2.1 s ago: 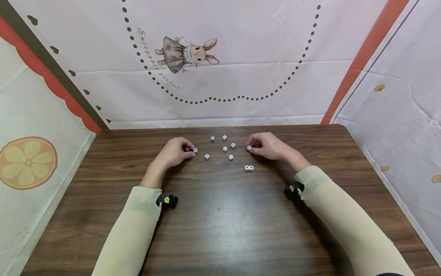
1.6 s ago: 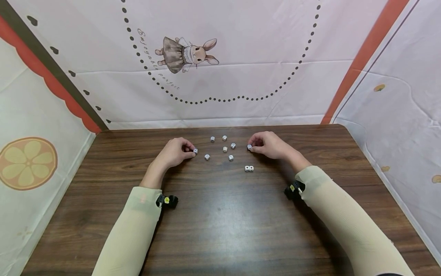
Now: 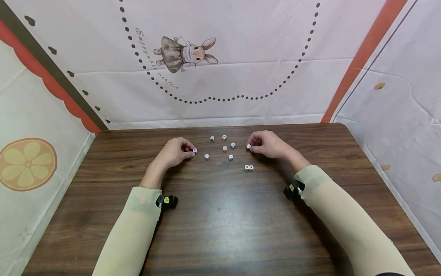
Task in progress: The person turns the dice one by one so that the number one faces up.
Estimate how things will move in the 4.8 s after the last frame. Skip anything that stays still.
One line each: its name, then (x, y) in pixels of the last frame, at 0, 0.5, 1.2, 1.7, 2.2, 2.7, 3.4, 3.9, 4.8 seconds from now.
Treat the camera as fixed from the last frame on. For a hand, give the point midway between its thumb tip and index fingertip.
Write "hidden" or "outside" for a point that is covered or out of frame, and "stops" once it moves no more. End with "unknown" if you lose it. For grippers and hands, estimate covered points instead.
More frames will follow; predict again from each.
small white die: (249, 146) (250, 147) (249, 148) (248, 148) (249, 147) (250, 148) (250, 148) (253, 153) (255, 167)
right hand: (247, 148) (248, 148) (247, 149) (246, 149) (247, 148) (247, 149) (249, 149) (252, 154) (256, 170)

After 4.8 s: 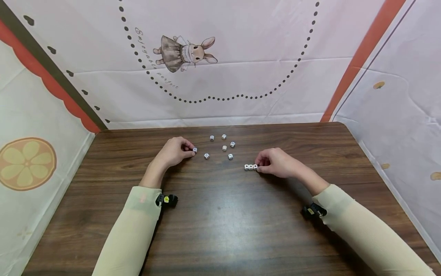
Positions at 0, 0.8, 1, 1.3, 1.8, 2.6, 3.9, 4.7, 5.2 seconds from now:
small white die: (233, 144) (233, 144) (233, 144) (233, 144) (233, 144) (234, 144) (241, 144) (247, 146) (245, 147)
right hand: (255, 169) (251, 168) (250, 168) (251, 166) (241, 150) (231, 145) (239, 146) (243, 149) (242, 149)

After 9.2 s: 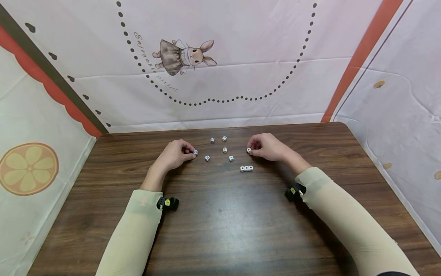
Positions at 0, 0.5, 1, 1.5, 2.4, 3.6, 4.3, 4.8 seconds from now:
small white die: (249, 150) (250, 150) (250, 151) (251, 152) (256, 165) stops
right hand: (247, 151) (249, 152) (249, 152) (251, 153) (256, 167) stops

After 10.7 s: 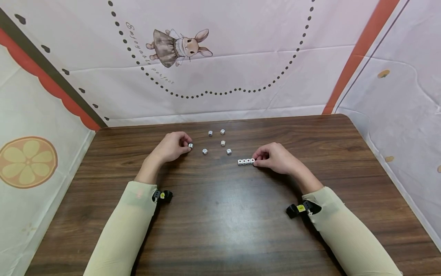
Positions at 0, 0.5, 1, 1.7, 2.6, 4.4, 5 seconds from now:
small white die: (190, 146) (191, 145) (191, 144) (189, 144) (189, 144) (190, 145) (206, 152)
left hand: (187, 146) (190, 147) (188, 145) (186, 143) (187, 145) (187, 147) (202, 154)

